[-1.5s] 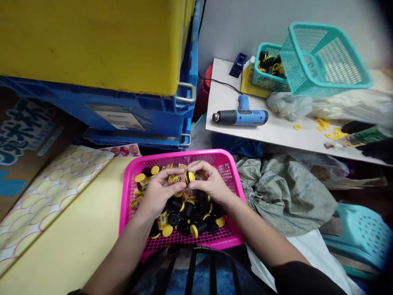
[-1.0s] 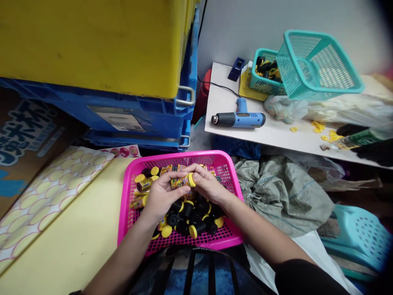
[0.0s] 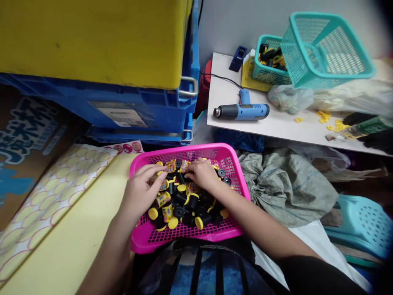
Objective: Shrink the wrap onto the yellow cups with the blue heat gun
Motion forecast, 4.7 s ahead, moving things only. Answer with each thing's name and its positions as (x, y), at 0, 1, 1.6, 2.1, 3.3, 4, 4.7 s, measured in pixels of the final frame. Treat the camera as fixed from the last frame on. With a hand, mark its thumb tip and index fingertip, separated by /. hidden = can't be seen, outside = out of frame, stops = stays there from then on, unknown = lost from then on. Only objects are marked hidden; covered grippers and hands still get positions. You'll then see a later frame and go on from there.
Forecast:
yellow printed shrink sleeve: (170, 166) (177, 162) (173, 164) (179, 167) (182, 177) (144, 169) hidden
black cup with yellow lid: hidden hidden (189, 180) (196, 164) (187, 176) (146, 169) hidden
left hand: (164, 173)/(166, 170) (174, 161)/(169, 158) (168, 163)/(168, 161) (173, 166)/(172, 161) (194, 182)/(188, 169) (148, 173)/(148, 164) (182, 169)/(175, 158)
right hand: (186, 175)/(186, 173) (185, 177)/(187, 178) (188, 189)/(186, 179) (201, 166)/(195, 159) (191, 176)/(180, 169) (184, 173)/(185, 167) (194, 173)/(187, 168)

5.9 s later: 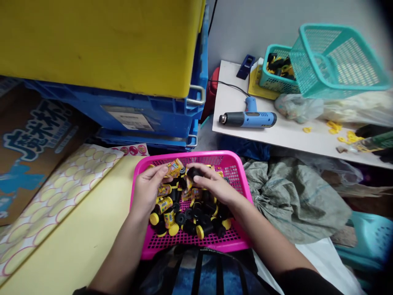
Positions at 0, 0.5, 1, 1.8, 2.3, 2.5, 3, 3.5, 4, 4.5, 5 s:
yellow printed shrink sleeve: (174, 168) (182, 169) (187, 176) (185, 183) (173, 181) (179, 188) (185, 220) (152, 172) hidden hidden hidden
black cup with yellow lid: (194, 174) (202, 165) (199, 174) (192, 182) (179, 181) (186, 188) (193, 223) (155, 171) hidden hidden hidden
yellow printed shrink sleeve: hidden hidden hidden hidden hidden hidden hidden hidden (182, 174) (178, 172) (192, 165)
left hand: (168, 167)/(168, 164) (177, 170)/(176, 167) (183, 176)/(183, 172) (198, 189)/(194, 176) (180, 185)/(181, 172) (187, 190)/(188, 180) (195, 231)/(198, 217) (158, 171)/(154, 166) (186, 177)/(179, 166) (179, 168)/(175, 169) (189, 168)/(184, 155)
right hand: (191, 180)/(185, 169) (206, 171)/(200, 159) (202, 181)/(200, 163) (199, 180)/(185, 174) (202, 169)/(182, 171) (194, 187)/(181, 178) (208, 247)/(187, 205) (173, 176)/(175, 177) (194, 179)/(192, 182) (186, 181)/(192, 183) (192, 168)/(196, 173)

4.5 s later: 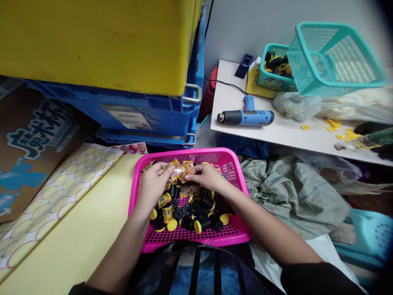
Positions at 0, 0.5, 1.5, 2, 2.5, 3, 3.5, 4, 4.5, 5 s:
yellow printed shrink sleeve: (177, 170) (190, 163) (184, 166) (188, 167) (189, 174) (188, 179) (162, 185) hidden hidden hidden
black cup with yellow lid: hidden hidden (201, 164) (197, 166) (195, 173) (195, 177) (167, 184) hidden hidden hidden
yellow printed shrink sleeve: hidden hidden hidden hidden hidden hidden hidden hidden (178, 169) (193, 163)
left hand: (178, 165)/(174, 167) (187, 164)/(183, 153) (179, 162)/(179, 160) (188, 168)/(186, 161) (196, 179)/(194, 168) (198, 183)/(196, 171) (171, 185)/(174, 176) (170, 185)/(175, 181) (176, 170)/(167, 159) (185, 167)/(180, 162)
right hand: (185, 178)/(191, 180) (190, 165)/(194, 171) (204, 167)/(201, 158) (195, 175)/(196, 162) (203, 167)/(187, 167) (200, 175)/(191, 169) (188, 172)/(190, 171) (180, 171)/(180, 166) (186, 166)/(184, 171) (194, 163)/(197, 160)

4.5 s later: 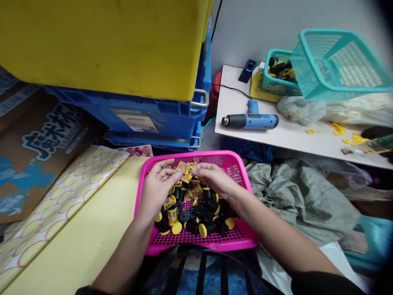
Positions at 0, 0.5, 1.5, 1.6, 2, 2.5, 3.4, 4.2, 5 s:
yellow printed shrink sleeve: (184, 171) (200, 166) (191, 169) (190, 168) (189, 167) (193, 165) (195, 180) hidden hidden
black cup with yellow lid: hidden hidden (208, 168) (206, 166) (207, 163) (205, 164) (201, 180) hidden hidden
left hand: (183, 172)/(173, 162) (192, 169)/(187, 165) (187, 162)/(185, 161) (186, 162)/(184, 160) (183, 160)/(181, 159) (193, 170)/(191, 162) (207, 187)/(204, 174) (182, 176)/(183, 175) (199, 185)/(201, 184)
right hand: (193, 169)/(189, 174) (201, 166)/(203, 163) (203, 170)/(210, 168) (202, 166)/(207, 162) (213, 164)/(211, 158) (208, 171)/(213, 157) (206, 179)/(194, 171) (204, 188)/(206, 175) (198, 169)/(195, 179)

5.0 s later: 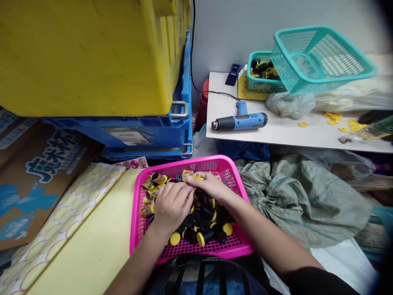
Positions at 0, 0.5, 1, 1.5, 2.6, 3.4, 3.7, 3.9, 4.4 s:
yellow printed shrink sleeve: hidden (186, 185) (183, 177) (185, 185) (188, 199) (188, 198) (189, 203) (187, 201) (179, 212)
black cup with yellow lid: (200, 178) (204, 180) (203, 170) (196, 179) (193, 196) (196, 197) (197, 200) (194, 199) (182, 211)
left hand: (190, 192)/(191, 192) (182, 178)/(175, 170) (176, 179)/(175, 174) (181, 182)/(181, 178) (190, 209)/(190, 196) (194, 210)/(194, 207) (199, 210)/(197, 195) (197, 206)/(195, 193) (183, 211)/(187, 197)
right hand: (186, 177)/(188, 186) (188, 182)/(192, 185) (205, 170)/(201, 163) (196, 181)/(195, 173) (197, 209)/(192, 188) (205, 197)/(195, 181) (203, 196)/(187, 183) (198, 195)/(186, 188) (196, 177)/(203, 177)

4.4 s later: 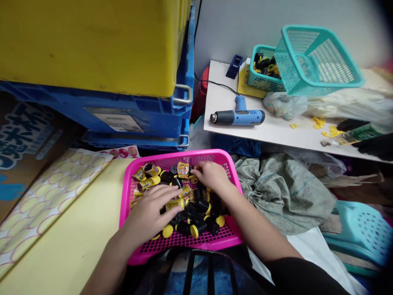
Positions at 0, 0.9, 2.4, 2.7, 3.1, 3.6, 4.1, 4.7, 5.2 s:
yellow printed shrink sleeve: hidden hidden (187, 166) (186, 166) (188, 170) (187, 173) (183, 176) hidden hidden
black cup with yellow lid: hidden (206, 161) (205, 167) (204, 156) (199, 164) (195, 172) (193, 174) hidden hidden
left hand: (179, 205)/(183, 190) (189, 177)/(192, 180) (185, 168)/(183, 164) (180, 167)/(180, 165) (182, 169)/(182, 163) (195, 175)/(191, 165) (193, 178)/(187, 167) (185, 190)/(187, 183) (195, 175)/(187, 167)
right hand: (192, 170)/(198, 170) (210, 160)/(201, 158) (191, 166)/(196, 171) (210, 154)/(201, 151) (202, 165)/(196, 159) (201, 163)/(183, 163) (195, 163)/(184, 163) (203, 170)/(202, 174) (191, 164)/(191, 166)

